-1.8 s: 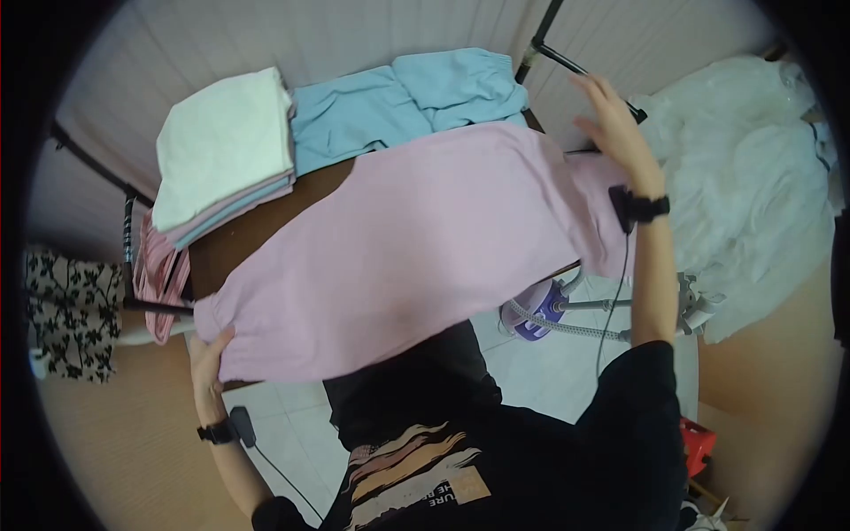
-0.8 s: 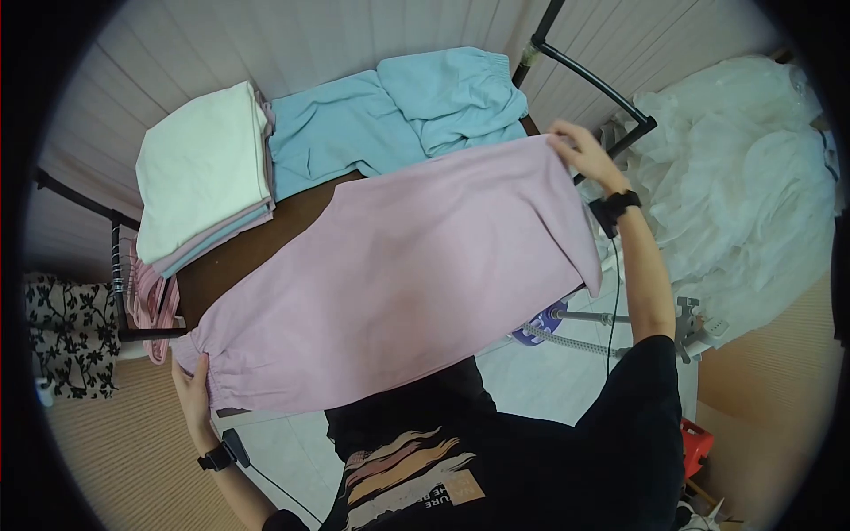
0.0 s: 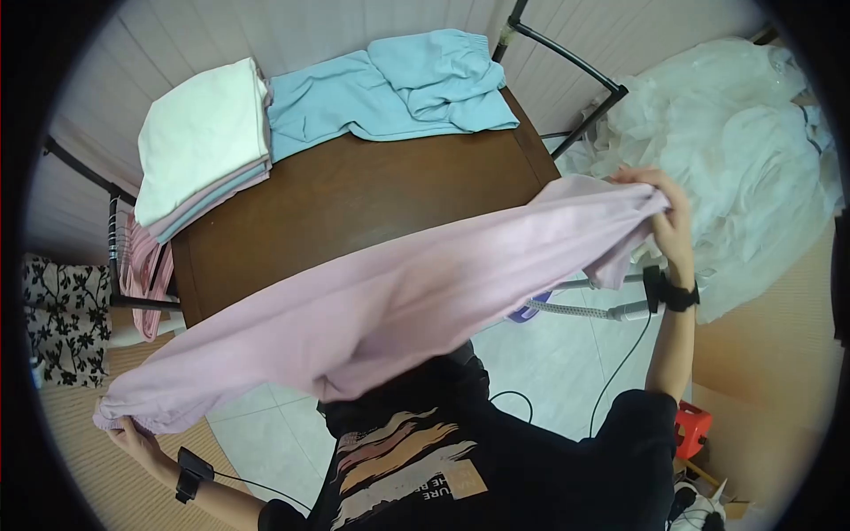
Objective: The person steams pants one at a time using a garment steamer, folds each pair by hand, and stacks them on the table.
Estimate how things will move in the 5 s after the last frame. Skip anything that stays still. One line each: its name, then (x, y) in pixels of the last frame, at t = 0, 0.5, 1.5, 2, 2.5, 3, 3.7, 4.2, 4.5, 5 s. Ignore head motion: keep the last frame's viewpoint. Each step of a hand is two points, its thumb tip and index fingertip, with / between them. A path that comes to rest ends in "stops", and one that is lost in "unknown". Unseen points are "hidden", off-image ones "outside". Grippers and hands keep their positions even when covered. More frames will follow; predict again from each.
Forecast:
pink pants: (398, 299) (397, 209) (409, 218) (395, 231) (388, 229) (387, 221) (362, 258) (330, 315) (347, 278) (393, 223)
left hand: (117, 410)/(107, 398) (175, 301)/(162, 289) (203, 323)/(182, 306) (222, 335)/(202, 306) (221, 303)/(209, 286) (219, 311)/(210, 304) (172, 322)/(170, 318) (143, 402)/(138, 390) (155, 330)/(149, 322) (205, 270)/(202, 248)
right hand: (645, 206)/(634, 187) (604, 96)/(595, 78) (563, 234)/(566, 210) (547, 267)/(537, 247) (504, 133)/(502, 120) (499, 105)/(504, 101) (531, 167)/(543, 146) (657, 200)/(677, 188) (589, 127)/(612, 116) (531, 140)/(546, 137)

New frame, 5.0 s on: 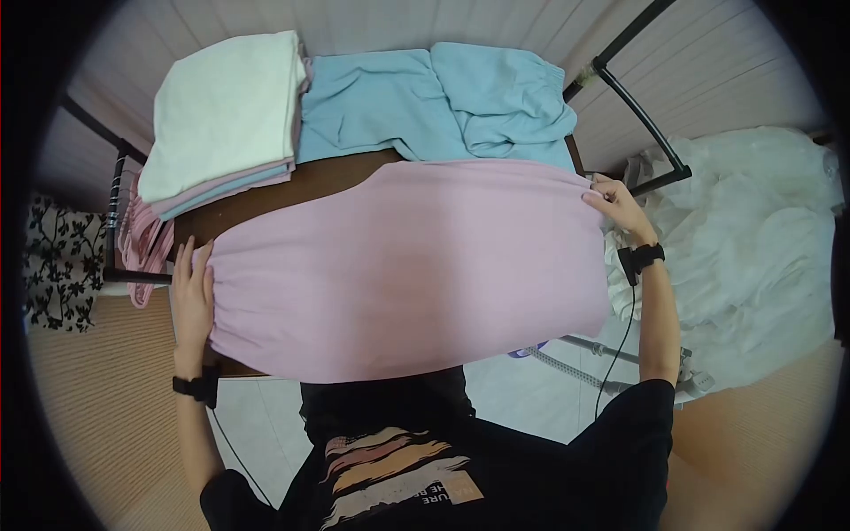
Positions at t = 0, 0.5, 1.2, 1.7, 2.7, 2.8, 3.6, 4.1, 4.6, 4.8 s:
pink pants: (418, 272) (406, 280) (387, 295) (402, 308) (401, 285) (403, 290) (365, 245) (378, 271) (405, 247) (405, 247)
left hand: (205, 269)/(205, 243) (182, 276)/(165, 266) (138, 302)/(127, 283) (123, 314)/(113, 294) (156, 310)/(143, 293) (142, 325)/(132, 306) (215, 310)/(193, 282) (215, 330)/(196, 305) (204, 322)/(194, 302) (207, 325)/(196, 303)
right hand: (583, 205)/(599, 205) (591, 216)/(602, 207) (605, 245)/(627, 237) (623, 198)/(640, 197) (629, 205)/(632, 207) (652, 216)/(658, 212) (531, 254)/(539, 208) (578, 281)/(596, 252) (633, 399)/(653, 415) (628, 386)/(637, 391)

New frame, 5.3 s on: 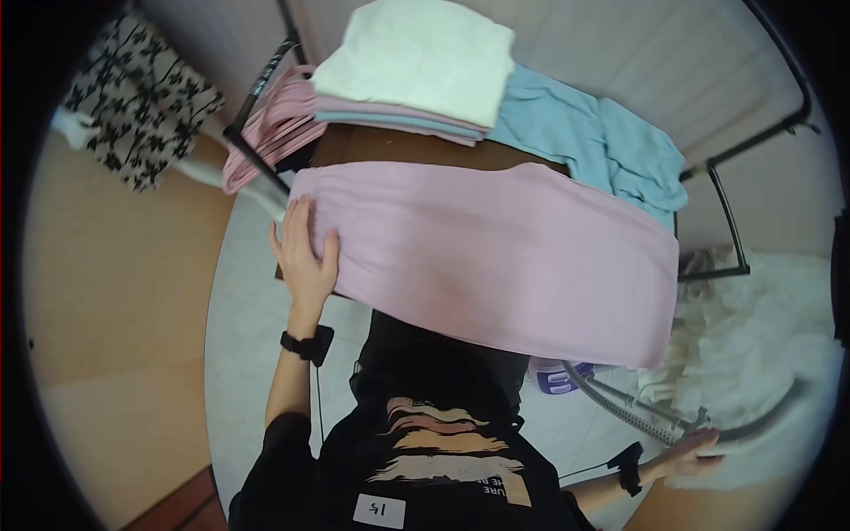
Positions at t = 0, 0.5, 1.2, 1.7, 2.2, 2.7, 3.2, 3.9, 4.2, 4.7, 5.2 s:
white garment steamer head: (618, 376) (370, 205) (709, 294) (349, 208) (669, 284) (573, 217) (504, 241) (553, 228) (372, 239) (681, 325) (511, 261)
left hand: (330, 232)/(313, 201) (341, 246)/(284, 207) (339, 241)/(301, 202) (340, 260)/(277, 210) (341, 256)/(290, 203) (342, 260)/(286, 205) (346, 266)/(294, 204) (346, 273)/(288, 205) (349, 280)/(291, 207) (343, 273)/(303, 204) (350, 295)/(305, 208)
right hand: (716, 429)/(719, 431) (447, 243)/(446, 206) (719, 343)/(731, 331) (423, 254)/(426, 226) (683, 348)/(696, 324) (617, 307)/(633, 271) (556, 298)/(559, 259) (602, 319)/(617, 276) (439, 291)/(434, 248) (678, 385)/(695, 367) (574, 331)/(585, 286)

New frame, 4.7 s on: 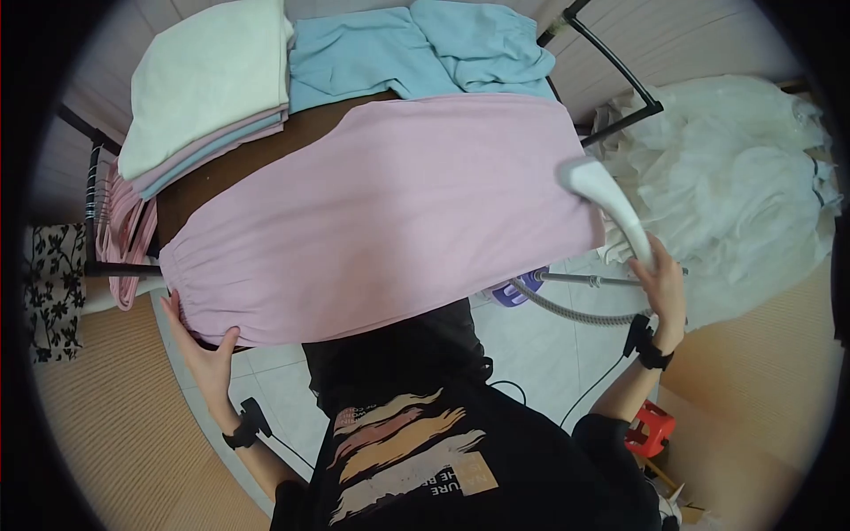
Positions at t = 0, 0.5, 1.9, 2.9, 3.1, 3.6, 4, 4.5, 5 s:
pink pants: (385, 219) (385, 219) (385, 219) (385, 219) (385, 219) (350, 231) (346, 240) (359, 229) (350, 232)
white garment steamer head: (607, 196) (347, 237) (697, 300) (678, 311) stops
left hand: (235, 329)/(165, 294) (250, 345)/(168, 297) (212, 314)/(180, 292) (193, 321)/(167, 304) (181, 323)/(173, 315) (185, 317)/(175, 318) (166, 333)/(172, 335) (202, 330)/(180, 330) (181, 318)/(169, 324)
right hand: (633, 261)/(644, 234) (457, 281)/(443, 224) (653, 319)/(652, 323) (584, 244)/(616, 237) (502, 215)/(520, 181) (453, 211)/(454, 166) (455, 210)/(453, 171) (467, 218)/(473, 175) (540, 185)/(548, 149)

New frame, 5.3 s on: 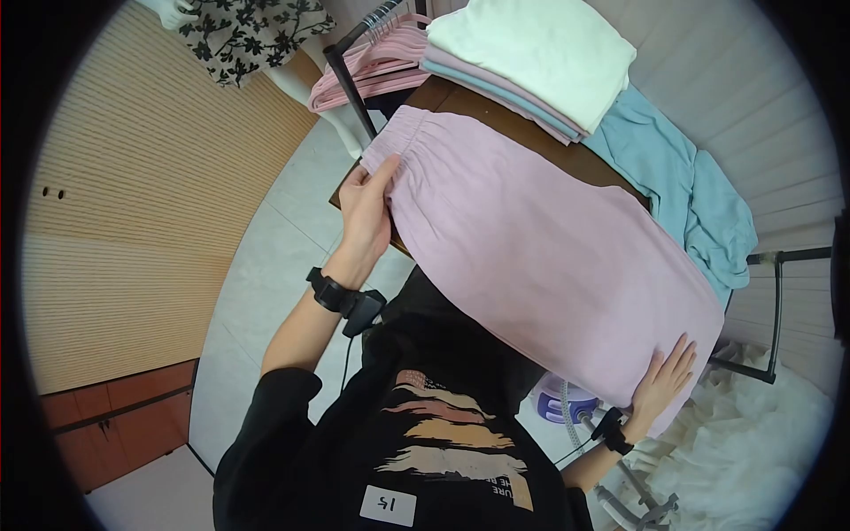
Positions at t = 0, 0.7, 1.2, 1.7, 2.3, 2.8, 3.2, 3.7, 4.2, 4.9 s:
pink pants: (545, 259) (508, 247) (489, 244) (474, 223) (537, 263) (539, 270) (539, 276) (613, 258) (566, 266) (572, 267)
left hand: (393, 162)/(387, 157) (301, 157)/(316, 155) (226, 154)/(240, 150) (223, 116)/(228, 94) (544, 364)/(573, 346) (545, 208)/(564, 186) (520, 190)/(531, 162) (505, 307)/(488, 289) (465, 309)/(460, 296) (513, 286)/(535, 271)
right hand: (661, 352)/(687, 336) (603, 326)/(635, 295) (635, 338)/(667, 323) (626, 356)/(649, 330) (664, 369)/(673, 358) (671, 368)/(684, 378) (659, 360)/(685, 358) (770, 246)/(805, 212) (607, 425)/(613, 421) (595, 409)/(588, 391)

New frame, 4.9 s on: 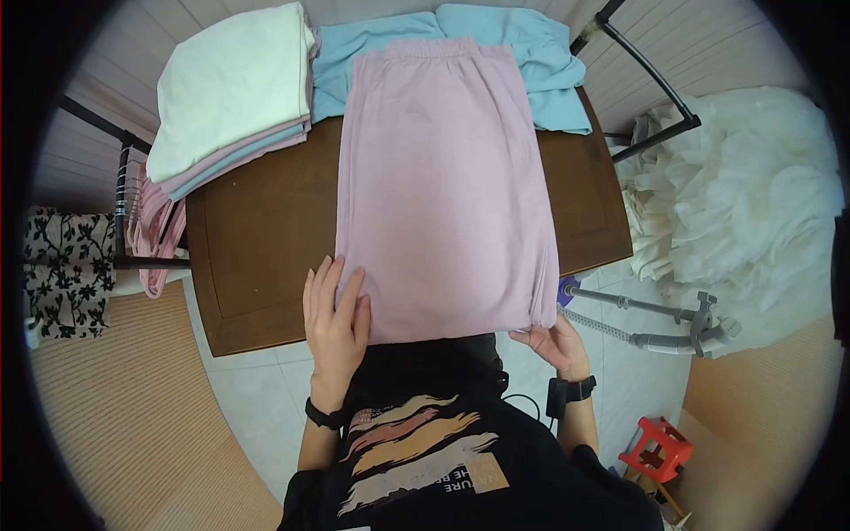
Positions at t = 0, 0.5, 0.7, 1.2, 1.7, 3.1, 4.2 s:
pink pants: (445, 196) (446, 206) (449, 207) (446, 197) (450, 205) (448, 207) (431, 216)
left hand: (358, 298)/(358, 272) (355, 296)/(355, 277) (354, 295)/(354, 276) (354, 295)/(354, 276) (354, 295)/(355, 276) (354, 294)/(353, 276) (355, 338)/(368, 319)
right hand: (548, 305)/(527, 297) (566, 307)/(549, 287) (564, 310)/(561, 296) (536, 303)/(551, 299) (551, 306)/(558, 300) (534, 309)/(548, 290) (549, 321)/(554, 318)

